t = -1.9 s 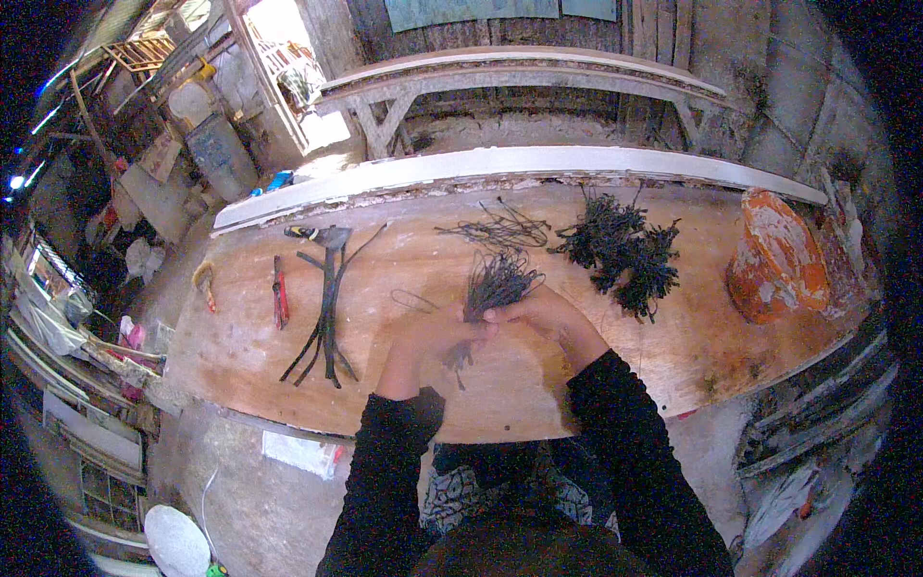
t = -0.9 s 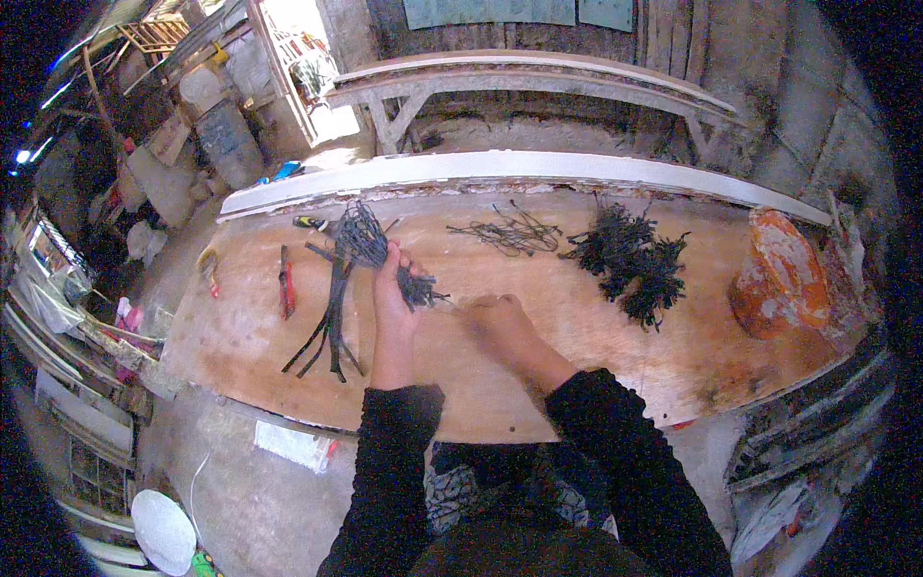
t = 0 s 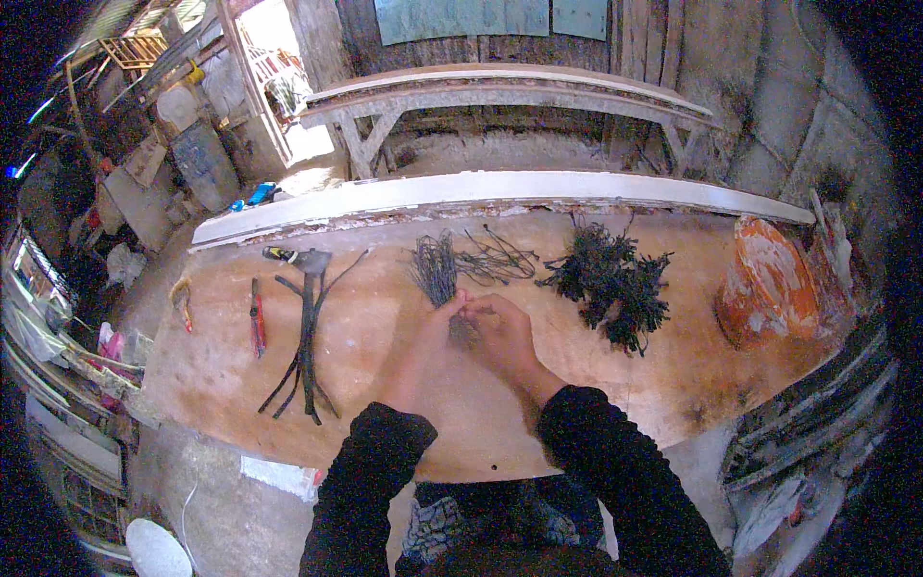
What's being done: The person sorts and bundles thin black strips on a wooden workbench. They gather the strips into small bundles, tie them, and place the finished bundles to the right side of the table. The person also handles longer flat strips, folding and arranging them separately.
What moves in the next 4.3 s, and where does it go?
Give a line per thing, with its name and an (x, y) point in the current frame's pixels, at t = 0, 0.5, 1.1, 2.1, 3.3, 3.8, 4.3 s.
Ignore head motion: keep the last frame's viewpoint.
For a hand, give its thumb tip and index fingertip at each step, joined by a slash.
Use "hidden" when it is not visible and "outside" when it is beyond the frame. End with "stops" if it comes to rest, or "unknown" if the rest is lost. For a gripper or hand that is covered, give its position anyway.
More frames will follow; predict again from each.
bundle of thin black strips: (443, 288) (432, 285) (418, 282) (427, 283) (444, 292) (411, 284) (465, 300)
loose bunch of thin black loops: (495, 261) (483, 271) (477, 286) (492, 283) stops
left hand: (460, 294)/(467, 298) (442, 283)/(450, 279) (429, 277)/(435, 273) (439, 278)/(447, 274) (458, 288)/(465, 300) (423, 272)/(432, 287) (490, 309)/(490, 313)
right hand: (474, 315)/(471, 310) (499, 302)/(496, 287) (513, 284)/(515, 278) (486, 318)/(488, 309) (488, 307)/(488, 307) (496, 318)/(492, 310) (512, 283)/(509, 285)

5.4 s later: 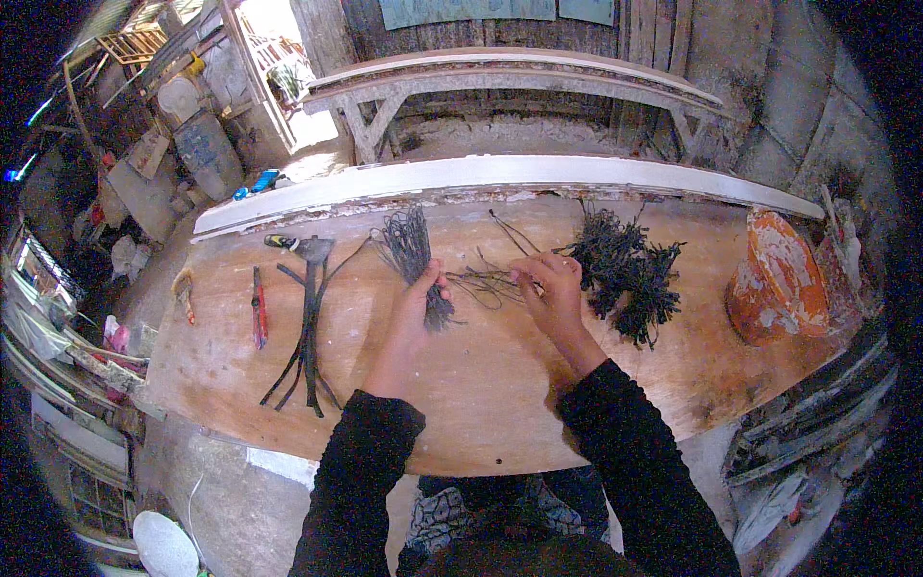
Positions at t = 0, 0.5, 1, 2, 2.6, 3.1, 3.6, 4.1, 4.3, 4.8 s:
bundle of thin black strips: (420, 270) (467, 284) (461, 284) (428, 271) (468, 283) (486, 299) (446, 276) (411, 269) (415, 271) (437, 276)
left hand: (434, 263)/(441, 270) (491, 294)/(492, 292) (475, 281)/(487, 287) (442, 268)/(449, 272) (493, 293)/(493, 293) (516, 331)/(500, 329) (467, 281)/(467, 284) (424, 259)/(425, 279) (429, 260)/(431, 281) (449, 269)/(474, 275)
right hand: (520, 273)/(518, 265) (499, 286)/(503, 285) (493, 293)/(488, 284) (529, 259)/(523, 266) (524, 268)/(522, 281) (513, 273)/(511, 286) (508, 279)/(503, 271) (482, 335)/(478, 320) (485, 331)/(483, 319) (485, 319)/(479, 310)

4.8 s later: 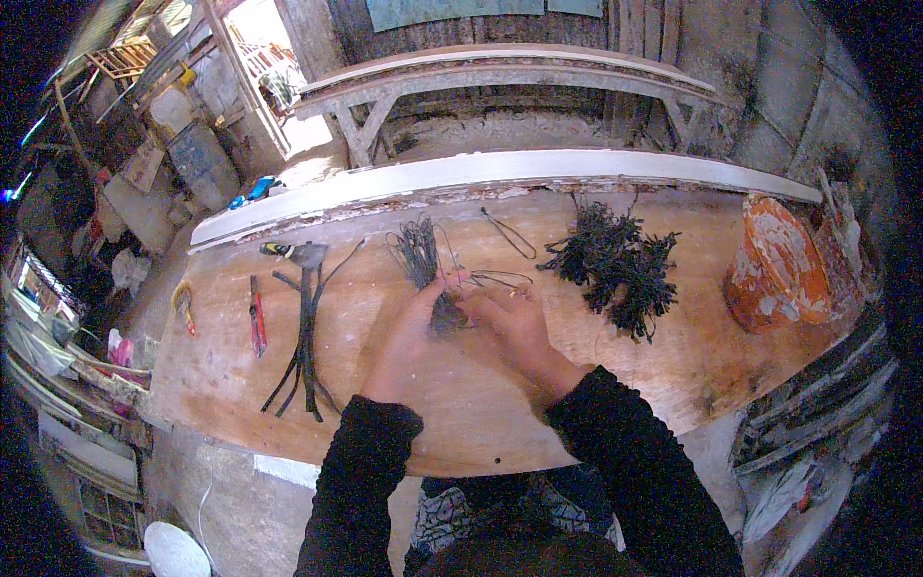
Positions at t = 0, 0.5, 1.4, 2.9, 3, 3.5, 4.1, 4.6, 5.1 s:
bundle of thin black strips: (428, 277) (418, 276) (415, 269) (424, 277) (411, 273) (436, 277) (419, 272) (447, 279) (456, 283)
loose bunch of thin black loops: (493, 280) (493, 280) (493, 280) (491, 285) (490, 287) (477, 302) (480, 294) (481, 298) hidden
left hand: (439, 269)/(465, 274) (424, 266)/(441, 270) (434, 268)/(434, 271) (450, 278)/(451, 289) (435, 270)/(437, 285) (457, 285)/(446, 283) (443, 271)/(441, 275) (469, 292)/(457, 284) (471, 294)/(462, 286)
right hand: (477, 318)/(471, 310) (481, 315)/(472, 305) (486, 310)/(484, 303) (519, 297)/(528, 286) (518, 309)/(527, 298) (500, 298)/(496, 294) (508, 288)/(506, 271) (502, 294)/(505, 293) (504, 270)/(499, 267)

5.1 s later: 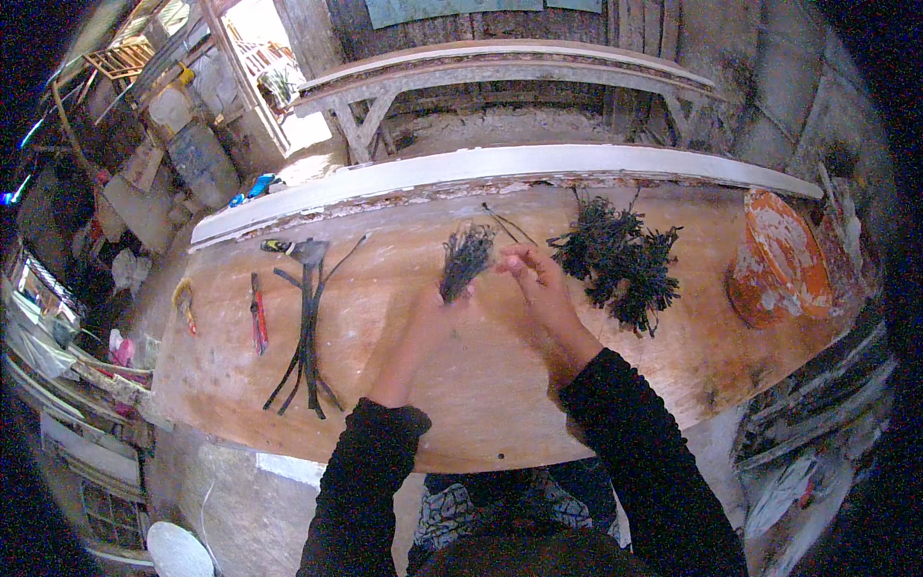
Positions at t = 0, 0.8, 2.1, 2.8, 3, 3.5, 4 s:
bundle of thin black strips: (459, 278) (429, 268) (446, 281) (460, 285) (465, 288) (481, 299) (485, 301)
thin black knotted loop: (509, 226) (504, 245) (481, 277) (462, 299) (460, 299) (462, 288) (467, 289)
left hand: (474, 289)/(465, 282) (449, 269)/(450, 279) (467, 272)/(474, 281) (468, 288)/(470, 290) (467, 284)/(468, 294) (463, 300)/(464, 294) (466, 301)/(475, 290)
right hand: (507, 265)/(502, 262) (522, 279)/(517, 268) (497, 277)/(500, 271) (478, 313)/(467, 304) (477, 322)/(465, 309) (469, 326)/(464, 315) (474, 303)/(474, 301)

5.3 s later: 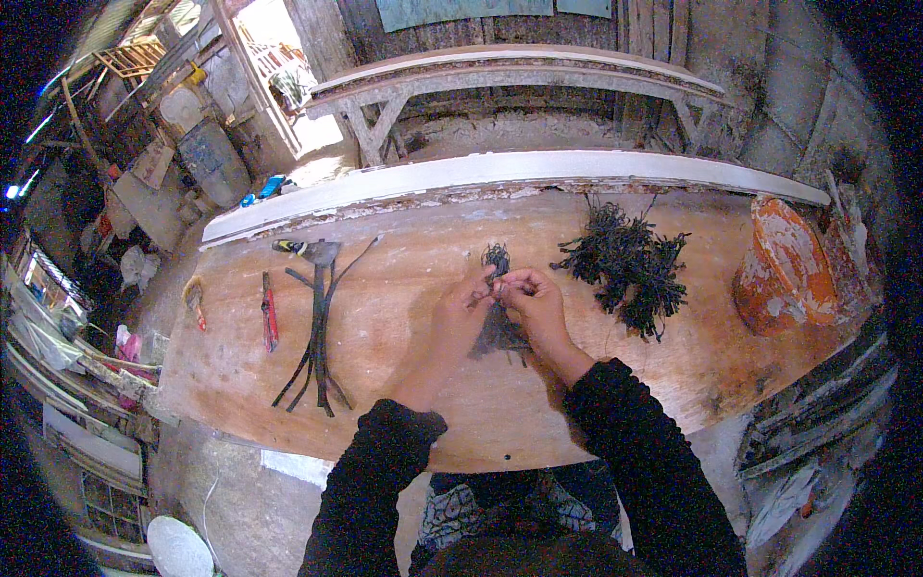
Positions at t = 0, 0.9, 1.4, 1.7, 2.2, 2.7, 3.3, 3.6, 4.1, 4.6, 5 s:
bundle of thin black strips: (499, 303) (505, 313) (506, 308) (504, 314) (490, 315) (486, 306) (490, 298) (557, 245) (633, 211) (622, 239) (622, 239)
left hand: (487, 301)/(487, 273) (502, 304)/(509, 285) (511, 315)/(500, 296) (507, 310)/(497, 297) (509, 313)/(501, 303) (494, 299)/(488, 290) (491, 302)/(488, 276) (467, 276)/(457, 253) (456, 281)/(438, 253) (358, 323)/(325, 296) (341, 325)/(333, 323)
right hand: (501, 286)/(503, 283) (507, 301)/(508, 294) (504, 304)/(507, 276) (509, 297)/(514, 268) (524, 274)/(528, 257) (513, 280)/(515, 256) (518, 279)/(521, 276) (582, 227)/(589, 226) (682, 172)/(686, 170) (667, 210)/(670, 205) (512, 296)/(510, 292)

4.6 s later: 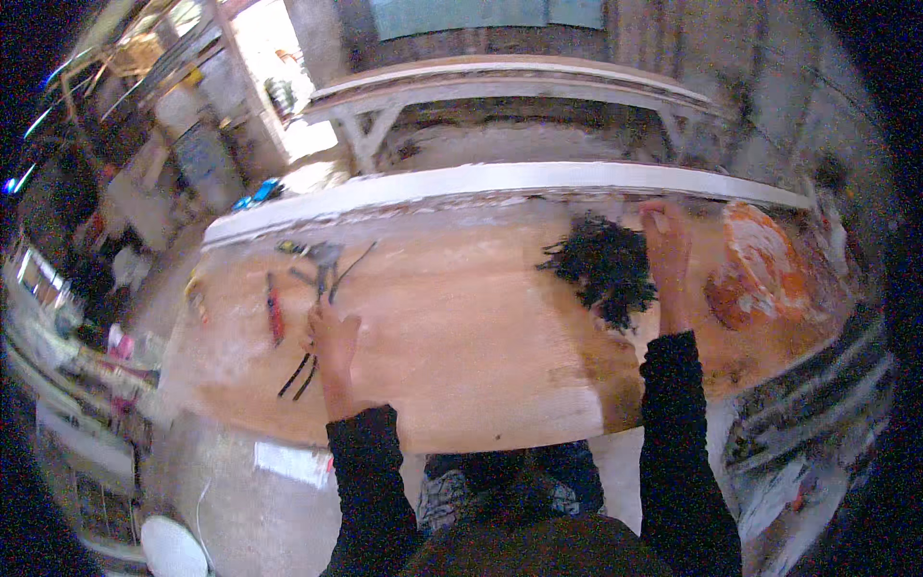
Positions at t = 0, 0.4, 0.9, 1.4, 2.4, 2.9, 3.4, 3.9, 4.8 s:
long flat black strip: (327, 314) (332, 319) (476, 288) (494, 282) (501, 284) (504, 286) (498, 284) stops
left hand: (358, 320)/(326, 295) (341, 322)/(334, 321) (462, 275)/(466, 283) (482, 282)/(488, 286) (486, 286)/(489, 288) (493, 287)/(492, 287) (485, 282)/(486, 284) stops
right hand: (639, 215)/(641, 210) (500, 293)/(498, 289) (493, 292)/(485, 292) (499, 286)/(496, 289) (500, 292)/(501, 286) (504, 298)/(506, 289) (499, 295)/(502, 287) (506, 288)/(505, 287) (511, 282)/(507, 286)

